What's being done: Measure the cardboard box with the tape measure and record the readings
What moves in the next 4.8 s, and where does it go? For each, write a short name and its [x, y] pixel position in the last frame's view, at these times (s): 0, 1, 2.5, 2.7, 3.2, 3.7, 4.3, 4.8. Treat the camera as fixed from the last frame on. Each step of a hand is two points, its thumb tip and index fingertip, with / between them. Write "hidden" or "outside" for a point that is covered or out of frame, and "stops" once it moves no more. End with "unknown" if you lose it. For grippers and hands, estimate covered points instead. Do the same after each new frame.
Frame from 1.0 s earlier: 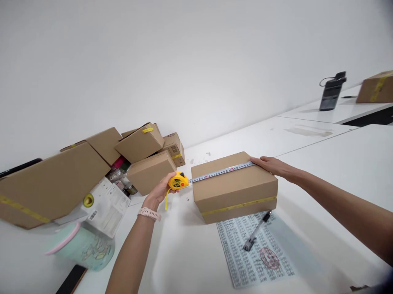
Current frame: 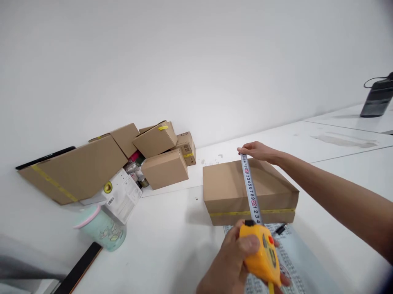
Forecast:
yellow tape measure: [262, 253] [277, 247] [269, 258] [272, 261] [279, 263] [280, 264] outside outside
cardboard box with yellow tape: [249, 191] [249, 191] [244, 172] [244, 171] [244, 172] [243, 172] [242, 194] [247, 192]
left hand: [255, 244]/[261, 234] [270, 236]/[273, 227] [282, 262]/[266, 236] [284, 266]/[266, 237] [291, 270]/[266, 235] [295, 274]/[267, 237] outside/[277, 278] outside/[286, 283]

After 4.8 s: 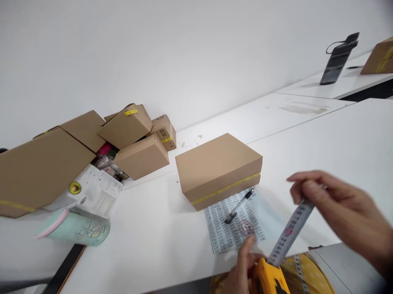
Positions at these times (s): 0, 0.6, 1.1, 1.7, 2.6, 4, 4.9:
yellow tape measure: [271, 279] [193, 169] stops
black and clear pen: [239, 206] [236, 208] [288, 187] [271, 186] [269, 188] [272, 187] [273, 188]
left hand: [274, 289]/[249, 236] [200, 177]/[189, 156] [245, 221]/[247, 203] unknown
right hand: [297, 188]/[284, 185] [254, 193]/[253, 200] [261, 191]/[264, 200] [249, 193]/[258, 201] [248, 195]/[258, 201] [250, 194]/[259, 201] [252, 194]/[260, 200]

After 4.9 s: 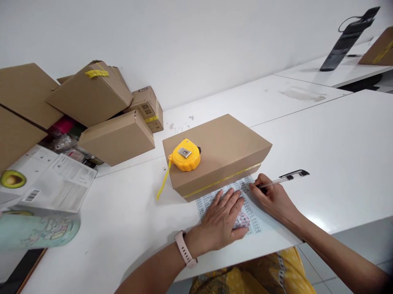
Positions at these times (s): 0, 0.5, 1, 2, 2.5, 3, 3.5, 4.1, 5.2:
yellow tape measure: [186, 154] [186, 154] [186, 154] [186, 154] [185, 152] [240, 238] [128, 175] [147, 168] [268, 203]
black and clear pen: [279, 181] [283, 180] [282, 179] [285, 201] [278, 194] stops
right hand: [250, 185]/[258, 191] [252, 184]/[259, 191] [251, 184]/[258, 190] [275, 183]/[267, 175] [288, 181]/[278, 170] [299, 239]/[275, 237] [251, 113]/[261, 119] [237, 126]/[238, 130] unknown

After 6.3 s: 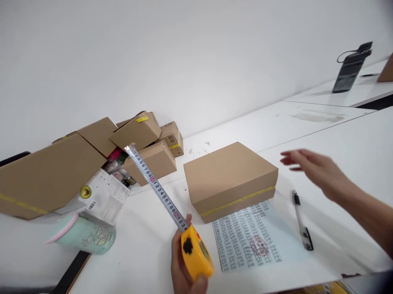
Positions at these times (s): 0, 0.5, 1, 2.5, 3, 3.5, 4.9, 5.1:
yellow tape measure: [196, 252] [184, 209] [259, 264] hidden [181, 220] [189, 207] [219, 221] [218, 217]
cardboard box with yellow tape: [230, 180] [235, 175] [232, 167] [231, 168] [230, 171] [224, 169] stops
left hand: [203, 265]/[187, 224] [186, 213]/[179, 190] outside/[242, 228] unknown
right hand: [288, 149]/[280, 155] [256, 152]/[261, 136] [247, 141]/[241, 138] [248, 141]/[238, 128] [264, 155]/[262, 140] [258, 169]/[255, 155] [287, 201]/[294, 195] [293, 202]/[287, 198]

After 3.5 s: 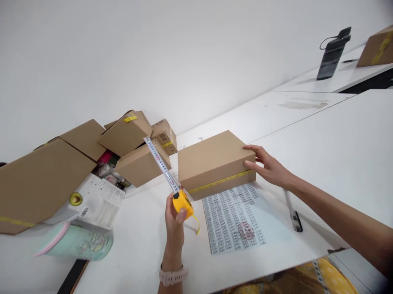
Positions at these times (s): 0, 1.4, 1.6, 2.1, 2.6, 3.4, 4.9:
yellow tape measure: [182, 204] [213, 215] [213, 211] [217, 208] stops
black and clear pen: [293, 211] [292, 205] [298, 207] [307, 192] [289, 189] [285, 185] [284, 184]
left hand: [185, 208]/[179, 193] [217, 225]/[212, 197] [216, 221]/[215, 200] [295, 268]/[269, 212] [296, 261]/[269, 213] stops
right hand: [247, 160]/[245, 146] [277, 188]/[283, 182] [283, 188]/[277, 185] [276, 183]/[274, 194] [250, 190]/[263, 195] [254, 189]/[267, 197] [254, 189]/[267, 197]

